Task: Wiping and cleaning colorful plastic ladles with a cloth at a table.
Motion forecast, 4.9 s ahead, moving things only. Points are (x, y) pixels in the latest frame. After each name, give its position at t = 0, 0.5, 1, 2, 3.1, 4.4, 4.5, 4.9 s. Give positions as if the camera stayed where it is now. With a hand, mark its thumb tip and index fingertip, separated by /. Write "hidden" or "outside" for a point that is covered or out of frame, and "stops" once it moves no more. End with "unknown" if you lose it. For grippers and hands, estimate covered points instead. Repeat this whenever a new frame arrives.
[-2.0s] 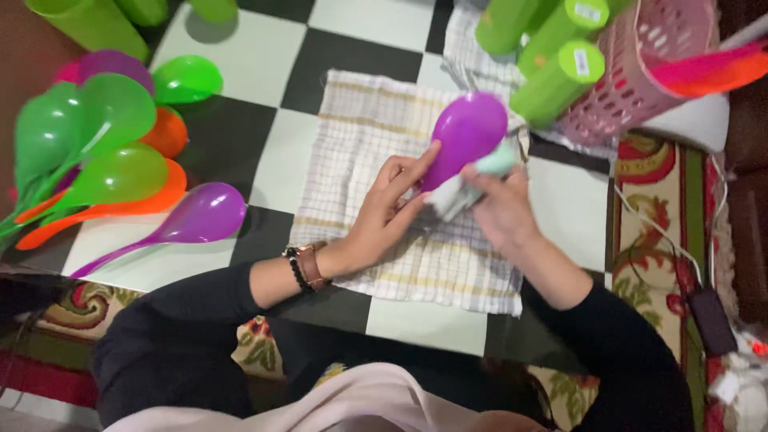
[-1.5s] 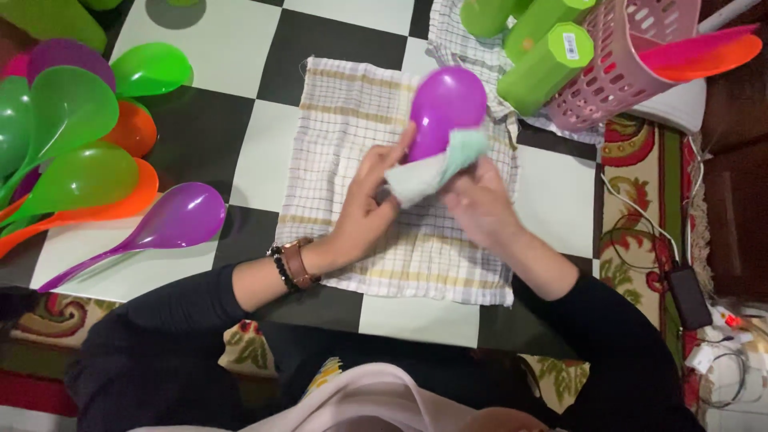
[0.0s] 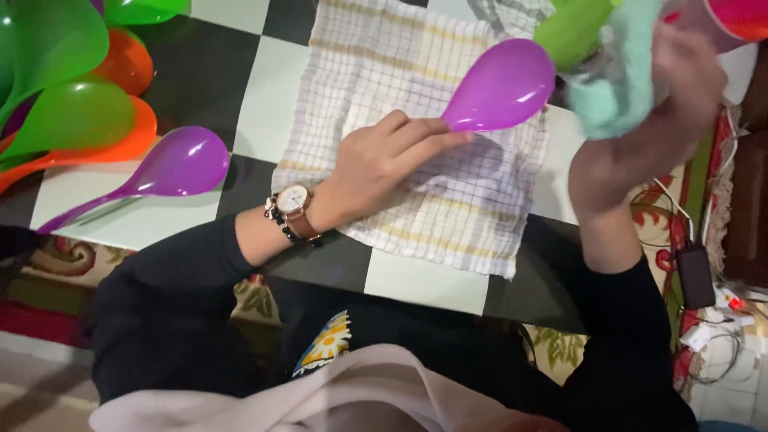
purple plastic ladle: (486, 96) (481, 85) (470, 107) (447, 44) (473, 105) (499, 112) (437, 75) (401, 84)
mint green wiping cloth: (614, 78) (487, 96) (512, 91) (649, 120) (527, 60) (607, 62) (594, 56) (453, 110)
left hand: (428, 142)/(460, 134) (431, 152)/(431, 155) (428, 136)/(454, 106) (419, 113)/(427, 63) (438, 160)/(455, 121) (437, 159)/(448, 92) (422, 137)/(422, 69) (413, 123)/(407, 87)
right hand: (557, 91)/(592, 55) (500, 123)/(484, 99) (480, 116)/(486, 88) (586, 149)/(605, 116) (506, 120)/(498, 77) (617, 72)/(581, 58) (599, 83)/(582, 68) (462, 151)/(457, 137)

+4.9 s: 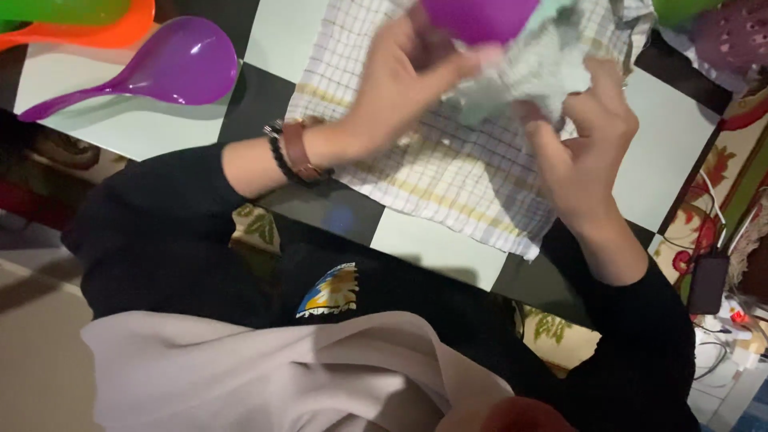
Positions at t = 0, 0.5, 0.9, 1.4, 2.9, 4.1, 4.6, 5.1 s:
purple plastic ladle: (478, 18) (477, 29) (485, 6) outside (593, 25) (599, 36) (603, 31) (527, 55)
mint green wiping cloth: (530, 62) (535, 77) (526, 87) (500, 119) (485, 74) (564, 106) (565, 95) (605, 33)
left hand: (481, 70)/(483, 23) (498, 80)/(498, 46) (497, 60)/(499, 18) (476, 23)/outside (474, 106)/(501, 82) (487, 94)/(518, 55) (485, 75)/(513, 38) (488, 85)/(510, 50)
right hand: (529, 114)/(526, 97) (519, 111)/(541, 97) (526, 106)/(534, 91) (517, 102)/(501, 120) (529, 103)/(517, 87) (610, 77)/(610, 49) (611, 61)/(627, 48) (545, 82)/(561, 65)

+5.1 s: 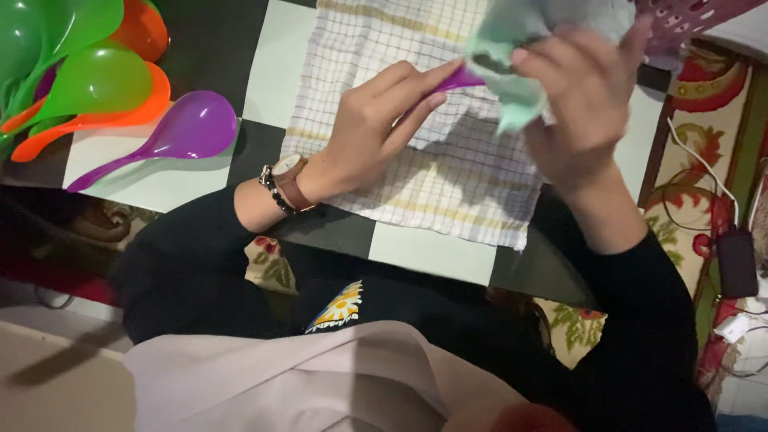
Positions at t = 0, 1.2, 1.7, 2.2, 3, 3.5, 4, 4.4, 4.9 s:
purple plastic ladle: (466, 76) (567, 77) (500, 42) (507, 70) (515, 63) (530, 37) (526, 68) (508, 64) (527, 49)
mint green wiping cloth: (528, 48) (513, 59) (530, 49) (573, 63) (591, 50) (532, 96) (731, 72) (561, 88) (496, 128)
left hand: (440, 105)/(451, 74) (446, 102)/(454, 78) (442, 100)/(455, 70) (437, 95)/(459, 103) (437, 89)/(456, 105) (441, 91)/(458, 119) (448, 102)/(459, 98) (452, 116)/(472, 70) (450, 131)/(472, 76)
right hand: (491, 95)/(498, 79) (493, 88)/(491, 79) (515, 73)/(523, 74) (497, 90)/(491, 72) (591, 40)/(564, 30) (536, 78)/(529, 59) (711, 39)/(676, 35) (497, 104)/(518, 66) (483, 126)/(537, 71)

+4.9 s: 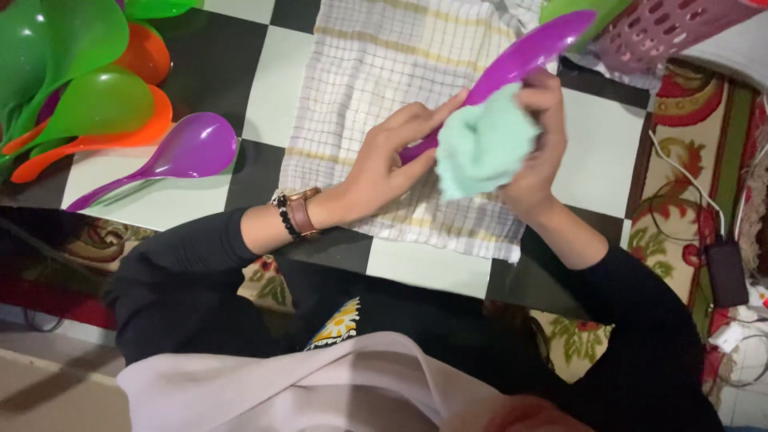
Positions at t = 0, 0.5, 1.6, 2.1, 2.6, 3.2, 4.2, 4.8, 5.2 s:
purple plastic ladle: (510, 70) (503, 84) (502, 80) (511, 94) (514, 106) (510, 112) (479, 121) (510, 139) (511, 97)
mint green wiping cloth: (485, 144) (531, 135) (559, 112) (552, 127) (567, 146) (632, 148) (503, 158) (593, 166) (652, 105)
left hand: (441, 148)/(460, 96) (439, 141)/(459, 82) (449, 147)/(461, 133) (459, 150)/(468, 135) (453, 154)/(461, 141) (462, 145)/(470, 128) (441, 148)/(448, 129) (459, 157)/(463, 138) (456, 157)/(460, 143)
right hand: (473, 142)/(521, 89) (558, 98)/(535, 77) (512, 156)/(518, 122) (603, 101)/(586, 52) (613, 107)/(590, 74) (496, 153)/(495, 126) (501, 152)/(494, 129) (539, 153)/(545, 133) (599, 98)/(594, 76)

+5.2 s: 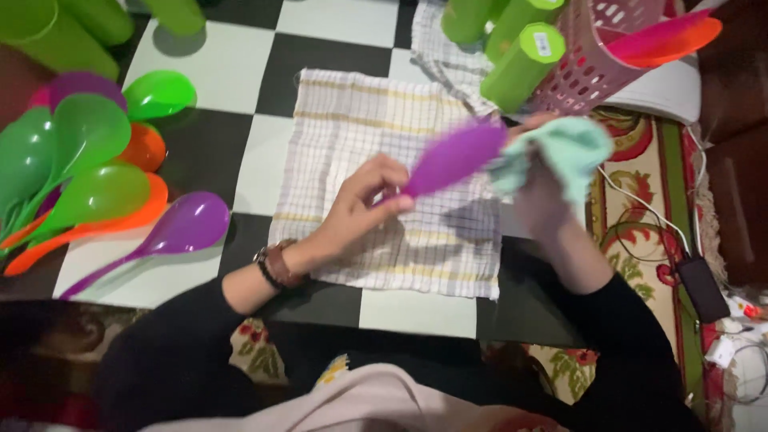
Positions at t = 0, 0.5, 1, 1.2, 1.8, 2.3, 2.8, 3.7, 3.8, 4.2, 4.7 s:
purple plastic ladle: (449, 161) (362, 167) (405, 178) (383, 187) (359, 156) (322, 150) (356, 188) (400, 123) (400, 214) (427, 179) (435, 160)
mint green wiping cloth: (558, 156) (430, 216) (453, 216) (455, 236) (427, 216) (399, 216) (417, 201) (442, 173) (412, 174) (494, 162) (423, 193)
left hand: (414, 212)/(415, 201) (408, 203)/(405, 180) (416, 235)/(420, 189) (406, 250)/(411, 213) (393, 215)/(391, 192) (369, 186)/(361, 168) (405, 214)/(400, 194) (381, 174)/(378, 129) (390, 209)/(405, 170) (404, 202)/(403, 177) (395, 191)/(392, 236)
right hand: (518, 155)/(511, 139) (423, 215)/(418, 174) (439, 204)/(413, 221) (428, 242)/(408, 254) (431, 222)/(430, 189) (406, 220)/(410, 195) (420, 216)/(418, 189) (445, 182)/(450, 154) (430, 189)/(424, 164) (487, 166)/(483, 146) (447, 179)/(444, 171)

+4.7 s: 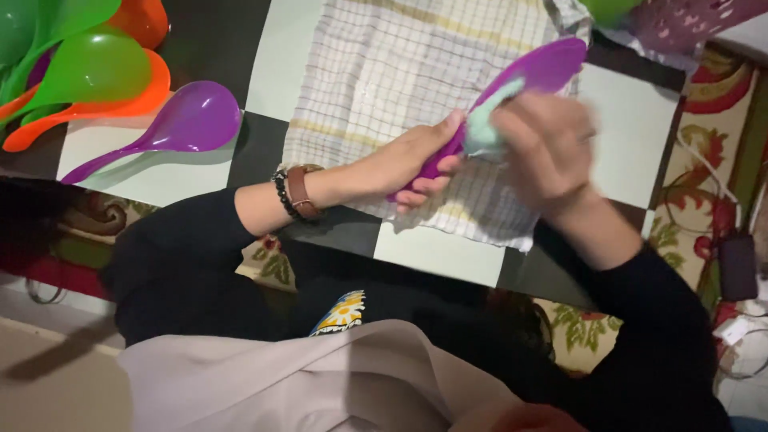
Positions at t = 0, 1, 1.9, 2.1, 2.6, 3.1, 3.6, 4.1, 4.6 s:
purple plastic ladle: (516, 78) (497, 80) (534, 57) (497, 95) (496, 65) (506, 14) (492, 51) (491, 58) (460, 27)
mint green wiping cloth: (490, 120) (584, 48) (478, 93) (522, 101) (546, 77) (468, 77) (544, 60) (555, 65) (508, 102)
left hand: (454, 112)/(436, 168) (441, 96)/(416, 149) (448, 128)/(456, 116) (453, 140)/(466, 118) (447, 114)/(458, 90) (442, 92)/(451, 73) (445, 103)/(454, 83) (451, 106)/(452, 76) (434, 96)/(445, 56)
right hand: (525, 107)/(527, 95) (583, 67)/(572, 50) (472, 124)/(465, 96) (540, 89)/(551, 37) (557, 95)/(555, 70) (490, 93)/(474, 66) (546, 71)/(529, 36) (508, 91)/(542, 42) (508, 145)/(475, 92)

